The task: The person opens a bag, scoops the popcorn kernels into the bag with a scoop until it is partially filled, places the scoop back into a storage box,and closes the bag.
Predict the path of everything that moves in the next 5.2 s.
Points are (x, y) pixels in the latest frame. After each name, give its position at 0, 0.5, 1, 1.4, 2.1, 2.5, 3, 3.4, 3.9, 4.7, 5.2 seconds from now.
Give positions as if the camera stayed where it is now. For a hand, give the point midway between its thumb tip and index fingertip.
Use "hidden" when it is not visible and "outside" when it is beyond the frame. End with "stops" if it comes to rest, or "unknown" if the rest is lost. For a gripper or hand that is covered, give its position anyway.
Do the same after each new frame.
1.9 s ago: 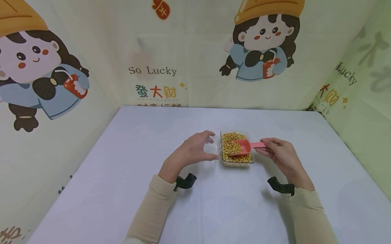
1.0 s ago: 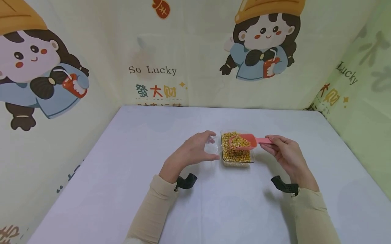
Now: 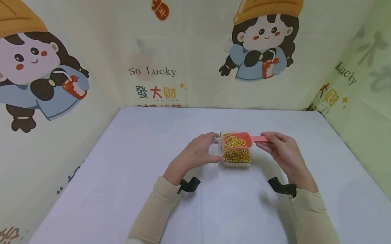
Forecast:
pink plastic scoop: (244, 140) (240, 142) (238, 142) (237, 142) (235, 144) (234, 143) (234, 143) (235, 143) (243, 137) (252, 136) (254, 136)
right hand: (264, 134) (260, 134) (258, 134) (257, 133) (254, 134) (253, 134) (252, 134) (254, 134) (267, 129) (272, 128) (270, 129)

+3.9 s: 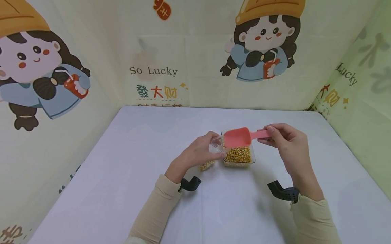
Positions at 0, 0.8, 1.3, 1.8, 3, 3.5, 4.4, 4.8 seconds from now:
pink plastic scoop: (244, 137) (253, 136) (255, 136) (255, 136) (252, 139) (256, 139) (252, 142) (251, 145)
right hand: (268, 129) (273, 128) (271, 129) (269, 130) (267, 134) (269, 131) (259, 129) (258, 132)

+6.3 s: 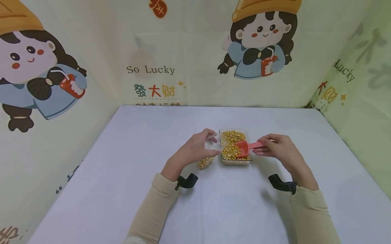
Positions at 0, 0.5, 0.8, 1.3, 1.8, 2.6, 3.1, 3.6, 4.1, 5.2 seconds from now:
pink plastic scoop: (245, 148) (245, 148) (245, 148) (245, 146) (244, 147) (245, 147) (242, 147) (244, 147) (246, 146) (247, 140)
right hand: (260, 141) (261, 142) (261, 141) (263, 138) (260, 140) (262, 139) (259, 140) (261, 140) (263, 140) (268, 135)

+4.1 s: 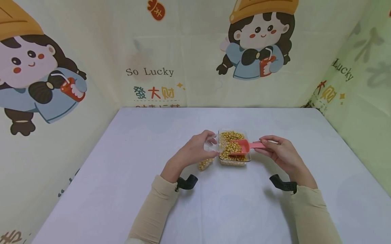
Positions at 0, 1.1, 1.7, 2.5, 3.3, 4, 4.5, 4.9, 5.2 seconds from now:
pink plastic scoop: (245, 146) (246, 140) (247, 137) (240, 140) (237, 140) (236, 140) (239, 138) (242, 138) (247, 135)
right hand: (262, 141) (267, 135) (268, 132) (260, 133) (257, 132) (254, 133) (259, 130) (263, 129) (268, 127)

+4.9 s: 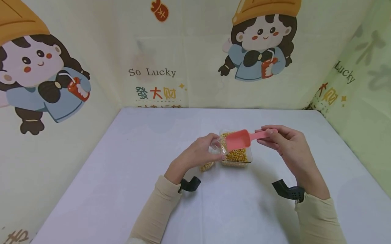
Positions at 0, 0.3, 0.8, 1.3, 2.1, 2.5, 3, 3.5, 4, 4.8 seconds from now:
pink plastic scoop: (244, 138) (250, 136) (251, 136) (252, 140) (255, 147) (252, 150) (250, 151) (250, 153) (248, 152) (247, 149)
right hand: (266, 130) (270, 128) (271, 128) (269, 130) (268, 134) (265, 138) (265, 141) (265, 145) (264, 144) (264, 140)

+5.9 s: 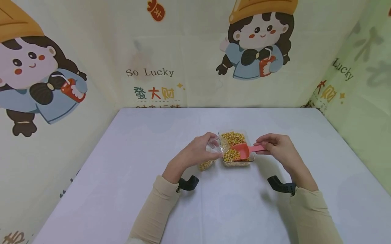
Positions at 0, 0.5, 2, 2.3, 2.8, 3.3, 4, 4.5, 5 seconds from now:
pink plastic scoop: (244, 150) (242, 151) (245, 151) (245, 151) (247, 147) (248, 143) (247, 141) (240, 144) (237, 143)
right hand: (261, 143) (258, 143) (262, 144) (262, 144) (264, 141) (267, 137) (266, 134) (257, 136) (257, 135)

